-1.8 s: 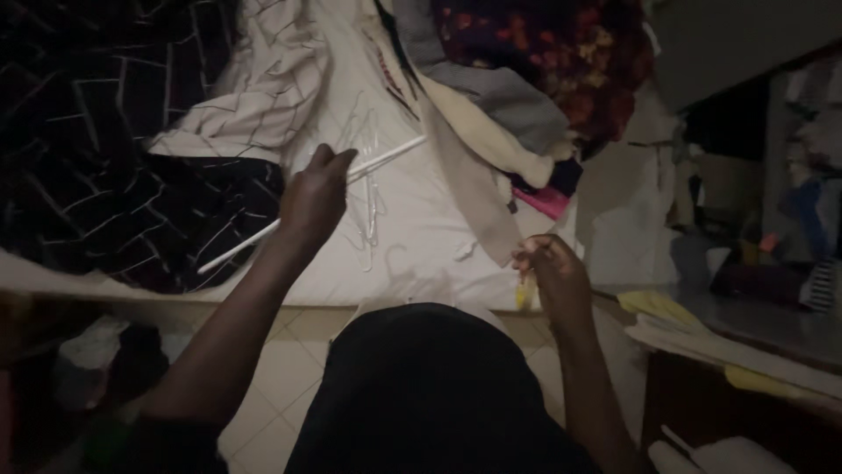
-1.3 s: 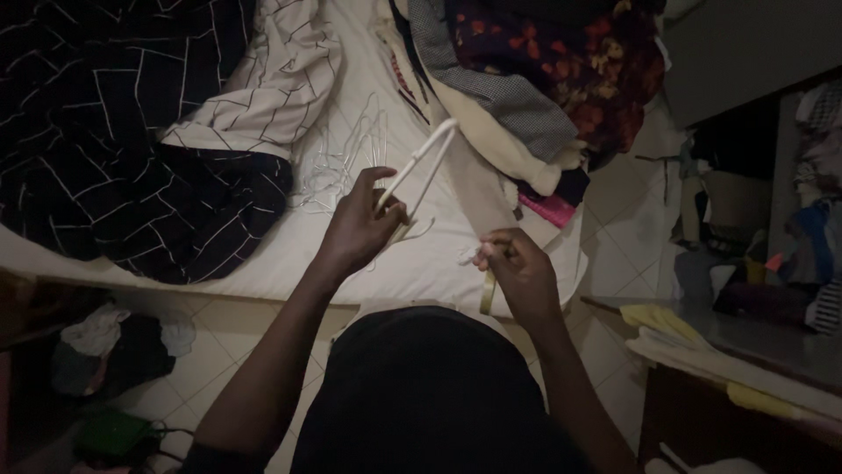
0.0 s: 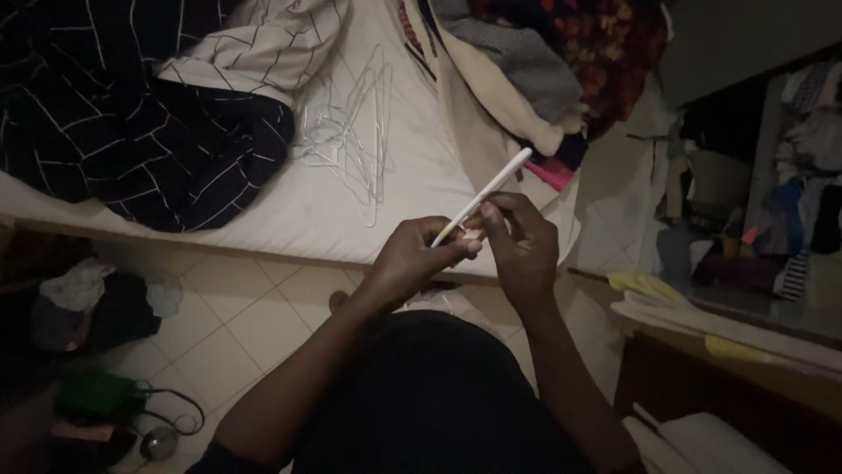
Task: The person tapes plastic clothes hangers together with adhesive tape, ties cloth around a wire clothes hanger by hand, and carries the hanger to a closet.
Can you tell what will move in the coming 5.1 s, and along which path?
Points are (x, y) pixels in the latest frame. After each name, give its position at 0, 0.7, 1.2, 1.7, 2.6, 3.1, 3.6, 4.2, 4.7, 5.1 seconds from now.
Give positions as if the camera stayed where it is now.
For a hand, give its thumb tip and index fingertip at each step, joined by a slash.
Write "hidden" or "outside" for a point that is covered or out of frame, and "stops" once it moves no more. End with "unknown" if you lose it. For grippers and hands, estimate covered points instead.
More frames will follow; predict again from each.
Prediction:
white plastic hanger: (441, 237) (437, 236) (440, 246) (446, 247) (414, 242) (389, 249) (287, 257) (326, 217) (449, 218) (462, 233)
yellowish tape roll: (463, 234) (464, 213) (463, 232) (475, 250) (428, 276) (409, 275) (422, 234) (309, 212) stops
left hand: (476, 243)/(468, 248) (480, 240)/(465, 245) (483, 262)/(467, 258) (489, 278)/(480, 263) (435, 247)/(442, 231) (419, 250)/(423, 244) (285, 250)/(302, 235) (287, 224)/(305, 222) (381, 200)/(398, 189) (385, 199)/(404, 200)
right hand: (486, 207)/(480, 201) (502, 195)/(493, 181) (508, 239)/(493, 234) (548, 211)/(526, 226) (487, 238)/(488, 219) (467, 234)/(466, 225) (447, 223)/(450, 231) (398, 257)/(375, 285) (506, 285)/(483, 266) (508, 302)/(488, 281)

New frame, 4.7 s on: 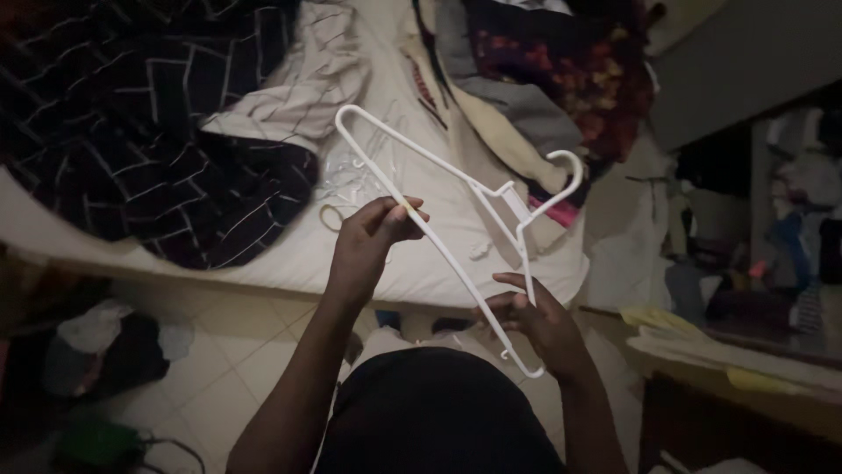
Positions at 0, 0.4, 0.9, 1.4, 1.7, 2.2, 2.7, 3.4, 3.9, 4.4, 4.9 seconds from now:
white plastic hanger: (463, 230) (475, 245) (472, 250) (470, 252) (471, 256) (456, 249) (472, 254) (447, 234) (332, 205) (334, 181) (463, 200)
small white cloth: (482, 249) (482, 249) (482, 249) (482, 249) (482, 249) (482, 249) (482, 249) (482, 249) (456, 239) (467, 253) (488, 279)
left hand: (401, 210)/(416, 203) (404, 211)/(421, 215) (389, 206)/(407, 214) (403, 219)/(406, 208) (409, 228)/(408, 216) (401, 218)/(414, 233) (306, 176)/(327, 174) (317, 244)/(328, 237) (310, 256)/(322, 256) (301, 246)/(323, 244) (421, 256)/(440, 248)
right hand: (518, 294)/(495, 280) (520, 312)/(500, 294) (524, 313)/(505, 297) (527, 311)/(507, 296) (527, 315)/(508, 296) (512, 314)/(497, 296) (537, 312)/(522, 290) (581, 256)/(569, 256) (459, 221)/(472, 216) (436, 240)/(438, 230) (496, 273)/(479, 258)

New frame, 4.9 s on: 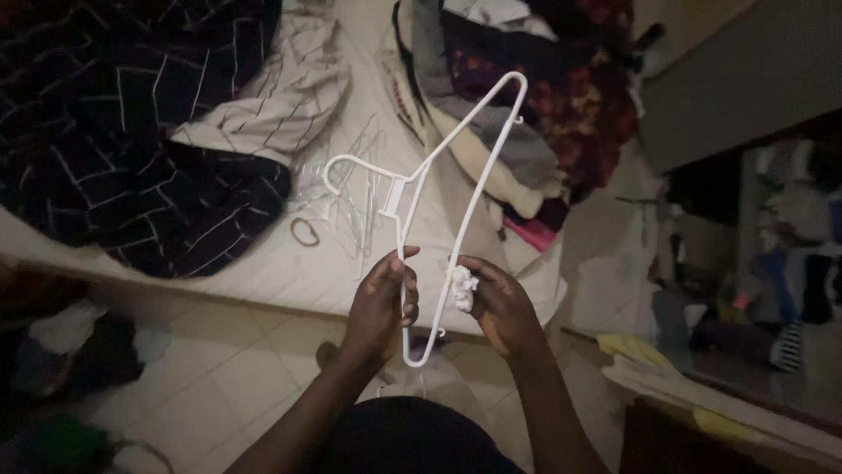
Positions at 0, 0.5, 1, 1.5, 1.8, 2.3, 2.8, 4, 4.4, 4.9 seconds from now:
white plastic hanger: (439, 211) (482, 240) (492, 259) (524, 291) (519, 318) (469, 292) (465, 317) (481, 280) (491, 275) (489, 274)
small white cloth: (463, 286) (471, 338) (495, 284) (578, 227) (583, 233) hidden hidden (527, 276) (495, 309) (485, 314)
left hand: (400, 264)/(419, 256) (433, 292)/(453, 275) (429, 318)/(453, 298) (455, 357)/(472, 335) (460, 387)/(477, 365) (398, 334)/(419, 332) (392, 326)/(414, 325) (435, 316)/(456, 311) (453, 321)/(470, 311) (456, 319)/(469, 304)
right hand: (473, 279)/(458, 264) (464, 321)/(461, 298) (491, 272)/(487, 277) (596, 215)/(574, 209) (591, 208)/(580, 210) (592, 232)/(589, 210) (501, 287)/(493, 274) (514, 275)/(529, 270) (501, 286)/(493, 286) (493, 297)/(479, 289)

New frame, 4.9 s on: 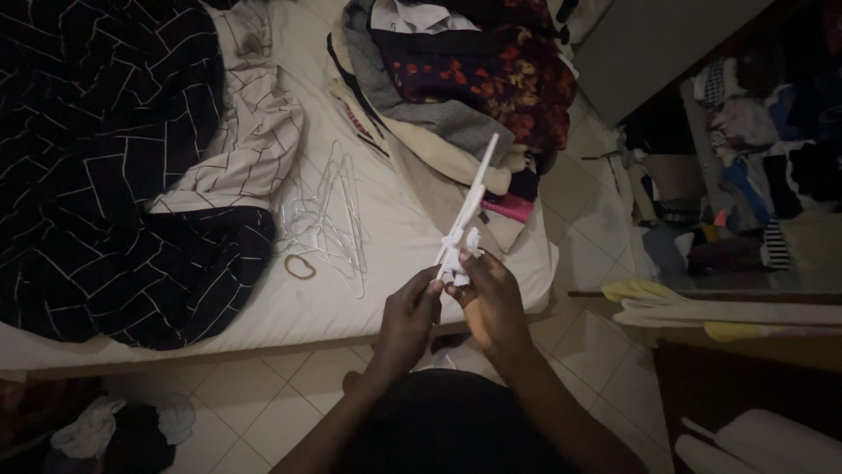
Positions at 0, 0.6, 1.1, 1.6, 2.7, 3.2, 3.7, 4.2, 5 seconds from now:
white plastic hanger: (459, 234) (468, 227) (483, 238) (491, 240) (475, 255) (443, 295) (454, 285) (436, 254) (413, 227)
small white cloth: (459, 262) (481, 248) (494, 251) (506, 240) (483, 262) (509, 263) (501, 256) (490, 247) (526, 227)
left hand: (441, 282)/(451, 267) (452, 288)/(459, 272) (457, 290)/(459, 272) (468, 296)/(473, 280) (451, 273)/(437, 236) (414, 289)/(420, 274) (435, 301)/(444, 277) (450, 254)/(456, 279) (436, 270)/(439, 261)
right hand: (467, 252)/(454, 250) (487, 249)/(483, 231) (498, 257)/(491, 231) (518, 244)/(504, 236) (492, 233)/(484, 270) (518, 255)/(510, 262) (463, 246)/(464, 239) (531, 210)/(504, 225) (531, 212)/(521, 210)

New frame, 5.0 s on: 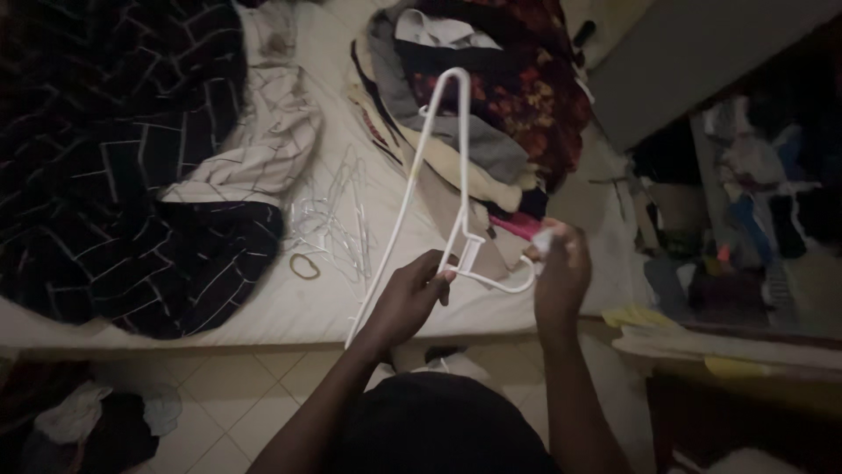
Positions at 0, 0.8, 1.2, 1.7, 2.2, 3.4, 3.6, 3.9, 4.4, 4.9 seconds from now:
white plastic hanger: (434, 230) (406, 253) (376, 251) (449, 258) (569, 287) (780, 156) (788, 137) (821, 131) outside outside
small white cloth: (543, 241) hidden hidden (570, 323) (699, 357) hidden hidden (769, 269) outside outside
grey closet door with dark wood edge: (737, 342) (737, 342) (737, 342) (737, 342) (737, 342) outside outside outside stops
left hand: (453, 274)/(456, 267) (441, 258)/(446, 258) (390, 235)/(392, 236) (407, 262)/(419, 262) (441, 301)/(448, 286) (675, 168)/(677, 181) (687, 151)/(683, 164) (713, 167)/(709, 183) outside outside
right hand: (551, 227)/(539, 225) (447, 261)/(444, 242) (483, 293)/(477, 268) (577, 300)/(566, 294) (719, 336)/(699, 324) (805, 296)/(806, 293) (804, 320)/(807, 311) (781, 254)/(771, 245) outside outside

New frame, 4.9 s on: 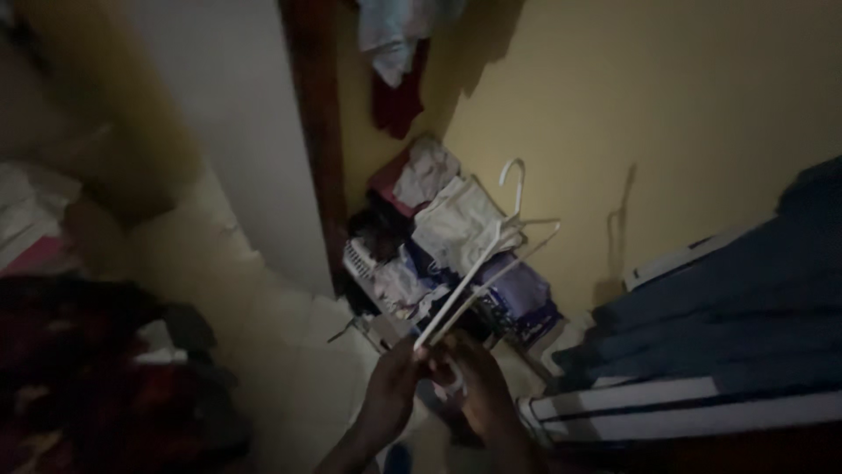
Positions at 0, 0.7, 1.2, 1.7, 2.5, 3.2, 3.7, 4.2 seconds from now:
white plastic hanger: (487, 266) outside hidden hidden hidden hidden hidden hidden
small white cloth: (450, 384) hidden hidden hidden (380, 329) (288, 374) outside outside
left hand: (422, 347)/(437, 360) outside/(478, 1) outside outside (363, 300)/(369, 290) (272, 359)/(281, 353) outside outside
right hand: (449, 340)/(440, 352) (387, 317)/(387, 304) (393, 303)/(387, 304) (411, 277)/(395, 292) (383, 315)/(368, 315) (288, 366)/(276, 352) outside outside

